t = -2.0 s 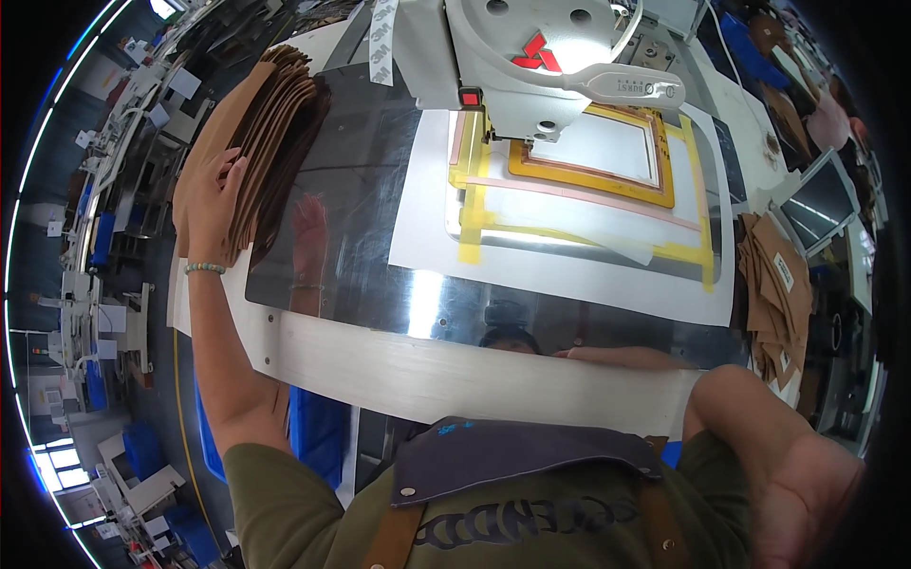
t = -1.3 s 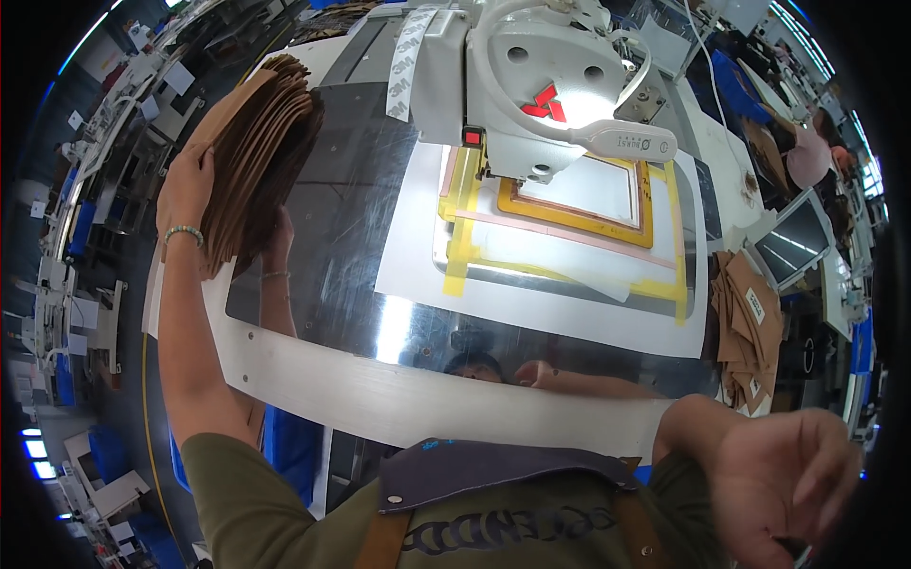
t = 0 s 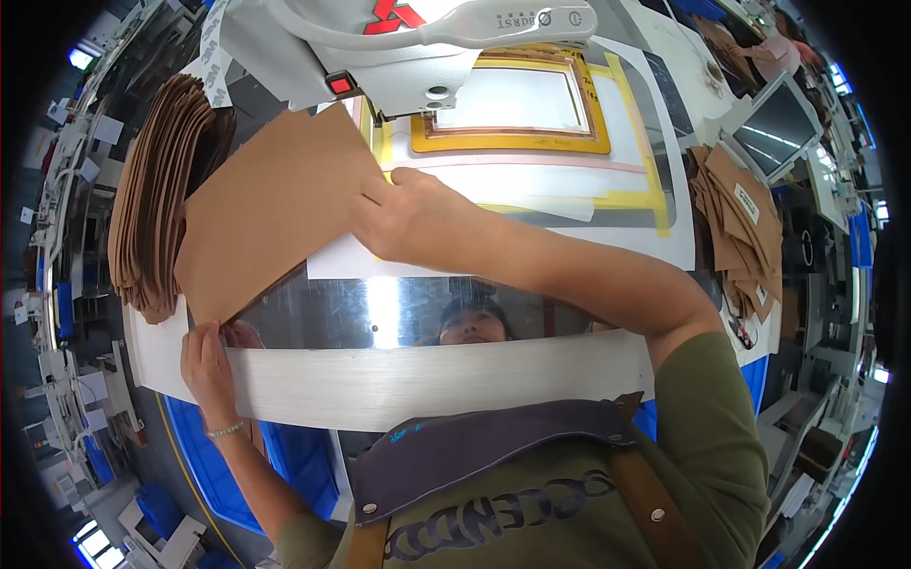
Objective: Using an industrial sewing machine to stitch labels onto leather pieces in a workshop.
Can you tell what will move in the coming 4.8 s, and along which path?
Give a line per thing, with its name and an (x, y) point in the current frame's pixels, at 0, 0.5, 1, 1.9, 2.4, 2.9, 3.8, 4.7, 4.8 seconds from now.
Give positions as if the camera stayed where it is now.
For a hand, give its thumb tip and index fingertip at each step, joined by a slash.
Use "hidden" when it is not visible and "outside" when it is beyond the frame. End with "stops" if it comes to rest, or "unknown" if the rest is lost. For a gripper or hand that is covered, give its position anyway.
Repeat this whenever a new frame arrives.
brown leather panel: (273, 203) (391, 159) (281, 174) (508, 102) (501, 107) stops
left hand: (213, 333)/(212, 321) (276, 181)/(285, 162) (186, 267)/(186, 254) (367, 172)/(384, 153) (357, 196)/(370, 155) (358, 193)/(368, 152) (374, 199)/(374, 150) (355, 203)/(365, 154) (352, 202)/(363, 154)
right hand: (382, 218)/(385, 223) (530, 190)/(531, 188) (391, 195)/(390, 194) (636, 169)/(634, 160) (624, 188)/(627, 157) (618, 191)/(621, 152) (626, 193)/(623, 155) (619, 196)/(619, 158) (630, 189)/(631, 152)

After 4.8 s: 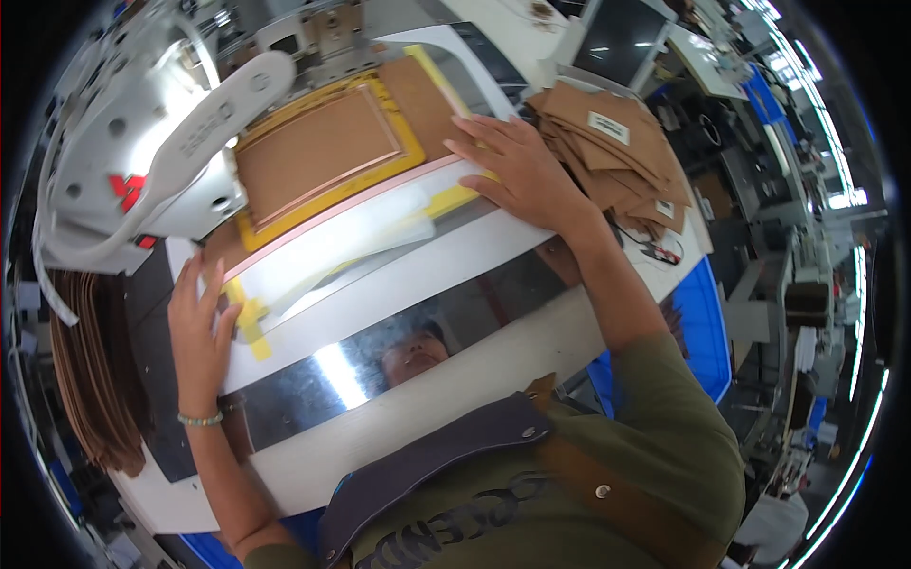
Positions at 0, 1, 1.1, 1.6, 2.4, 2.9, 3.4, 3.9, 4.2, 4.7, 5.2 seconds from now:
small brown leather piece with white label: (605, 129) (331, 132) (307, 145) (300, 161) (328, 147) (317, 148) stops
left hand: (227, 307)/(217, 261) (216, 271)/(213, 234) (219, 260)/(216, 225) (236, 229)/(241, 204) (216, 213)/(220, 187) (235, 188)/(240, 166) (233, 187)/(239, 163) (231, 195)/(234, 154) (232, 198)/(242, 163) (235, 198)/(238, 155) (233, 203)/(238, 176)
right hand: (471, 176)/(458, 138) (349, 109)/(347, 108) (314, 125)/(314, 123) (310, 152)/(304, 152) (287, 209)/(260, 221) (286, 204)/(267, 210) stops

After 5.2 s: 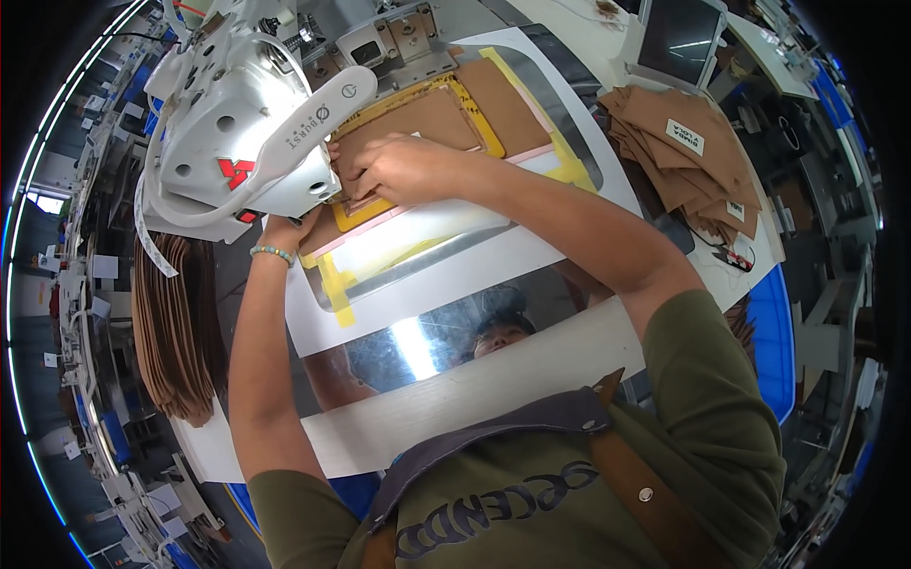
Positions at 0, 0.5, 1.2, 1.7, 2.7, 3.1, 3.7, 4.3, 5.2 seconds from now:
small brown leather piece with white label: (408, 138) (417, 176) (422, 211) (427, 207) (418, 212) (392, 223) (352, 241) (319, 263) (311, 265)
left hand: (328, 190)/(332, 166) (311, 208)/(308, 191) (320, 257)/(325, 244) (386, 257)/(390, 217) (397, 254)/(393, 214) (399, 251)/(394, 214) (390, 255)/(388, 219) (357, 249)/(360, 218) (364, 311)/(367, 264)
right hand: (378, 189)/(360, 199) (382, 180)/(360, 183) (410, 213)/(396, 215) (508, 184)/(477, 163) (489, 181)/(466, 165) (462, 189)/(443, 176) (419, 205)/(407, 196) (395, 232)/(371, 217) (408, 288)/(378, 278)

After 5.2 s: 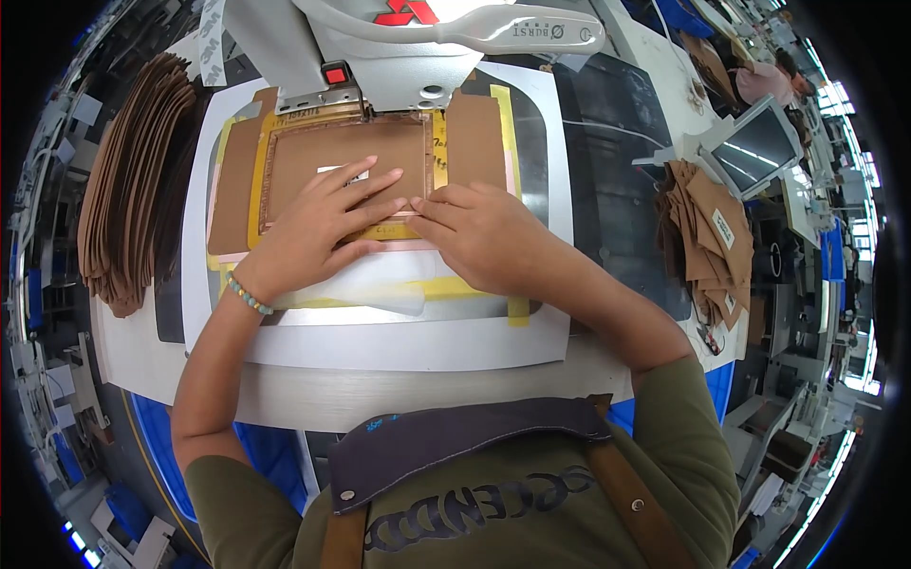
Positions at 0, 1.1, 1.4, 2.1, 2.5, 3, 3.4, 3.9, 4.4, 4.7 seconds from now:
brown leather panel: (349, 171) (349, 171) (349, 171) (349, 171) (349, 171) (349, 171) (495, 103) (278, 164) (211, 277) (167, 393)
small brown leather piece with white label: (346, 174) (348, 126) (345, 108) (349, 112) (349, 112) (349, 112) (491, 105) (288, 166) (214, 288) (175, 404)
left hand: (375, 249)/(402, 200) (392, 192)/(407, 150) (394, 169)/(400, 131) (230, 146)/(220, 124) (245, 146)/(233, 119) (328, 126)/(330, 106) (352, 122)/(349, 116) (173, 251)/(148, 192) (149, 367)/(144, 354) (159, 475)/(140, 468)
right hand: (440, 244)/(413, 220) (436, 211)/(418, 179) (485, 207)/(468, 177) (508, 184)/(496, 167) (636, 197)/(618, 170) (460, 252)/(446, 232) (452, 256)/(440, 244) (466, 238)/(454, 228) (478, 214)/(466, 204) (479, 211)/(468, 200)

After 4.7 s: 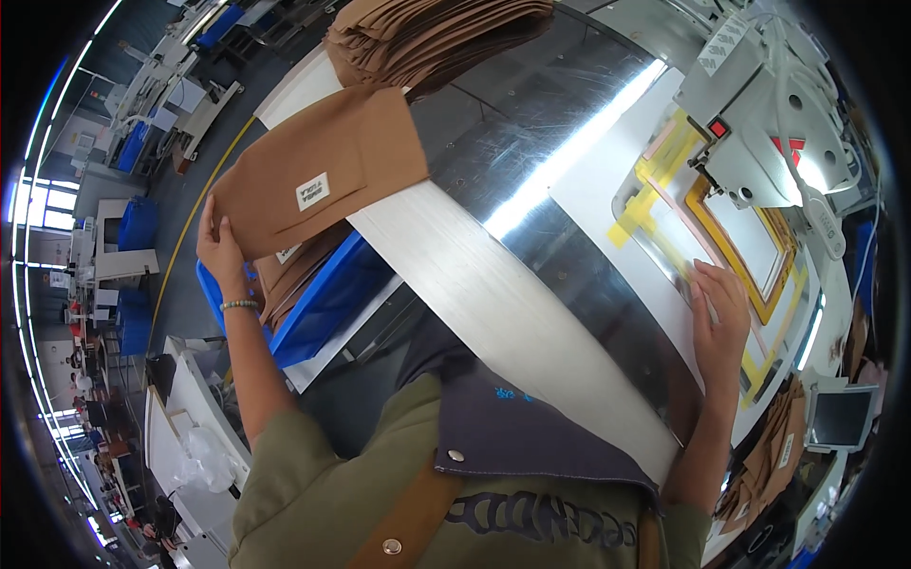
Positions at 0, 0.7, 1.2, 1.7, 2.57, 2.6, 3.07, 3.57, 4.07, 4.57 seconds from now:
brown leather panel: (316, 171) (305, 231) (288, 233) (284, 204) stops
small brown leather piece with white label: (312, 185) (300, 243) (286, 247) (309, 244) hidden hidden hidden hidden hidden hidden
small strip of tape: hidden hidden hidden hidden (681, 272) (681, 272) (686, 266) (748, 303) hidden hidden
left hand: (225, 216)/(216, 195) (307, 242)/(282, 218) (291, 246)/(269, 223) (282, 134)/(284, 112) (661, 266)/(666, 245) (660, 266)/(665, 245) (673, 265)/(676, 255) (659, 230)/(675, 194) (668, 246)/(673, 193) (667, 242)/(676, 193)
right hand: (698, 290)/(696, 276) (694, 293)/(691, 279) (724, 281)/(725, 270) (717, 294)/(723, 280) (702, 288)/(710, 284) (702, 287)/(710, 282) (693, 285)/(693, 273) (739, 238)/(734, 236) (732, 217)/(729, 213) (711, 217)/(705, 211)

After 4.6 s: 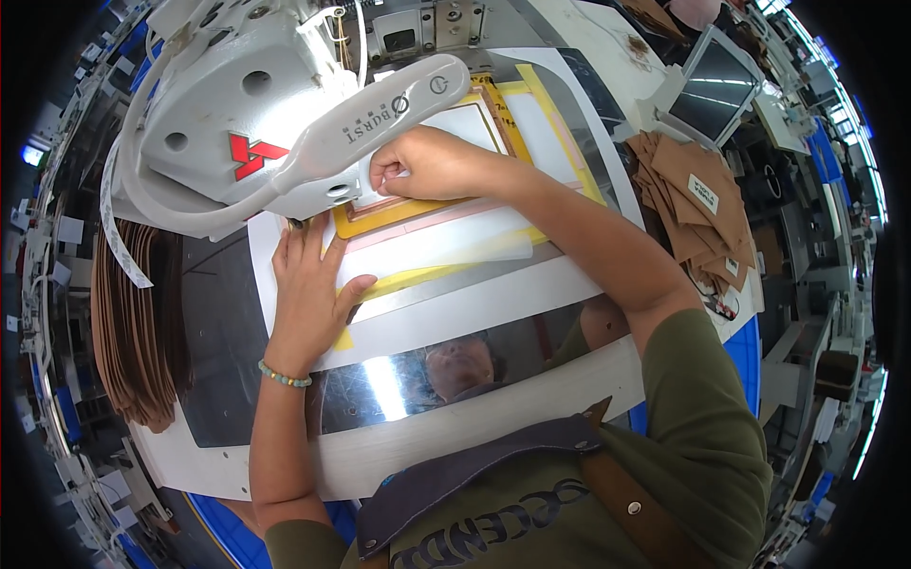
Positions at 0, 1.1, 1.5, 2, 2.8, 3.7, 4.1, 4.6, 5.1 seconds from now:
brown leather panel: hidden hidden hidden hidden (91, 339) (79, 295) (176, 324) (182, 334) (187, 324)
brown leather panel: hidden hidden hidden hidden hidden (83, 305) (214, 334) (244, 354) (235, 380)
left hand: (376, 276)/(343, 223) (369, 267)/(342, 224) (363, 260)/(343, 219) (367, 261)/(346, 220) (170, 268)/(157, 248) (91, 311)/(91, 309) (238, 380)/(234, 373) (235, 386)/(229, 357) (155, 406)/(148, 385)
right hand: (387, 187)/(381, 187) (499, 160)/(499, 162) (500, 139)/(505, 147) (497, 151)/(493, 158) (505, 150)/(474, 123) (533, 127)/(516, 119) (453, 244)/(429, 246) (305, 290)/(272, 286) (259, 315)/(245, 312)

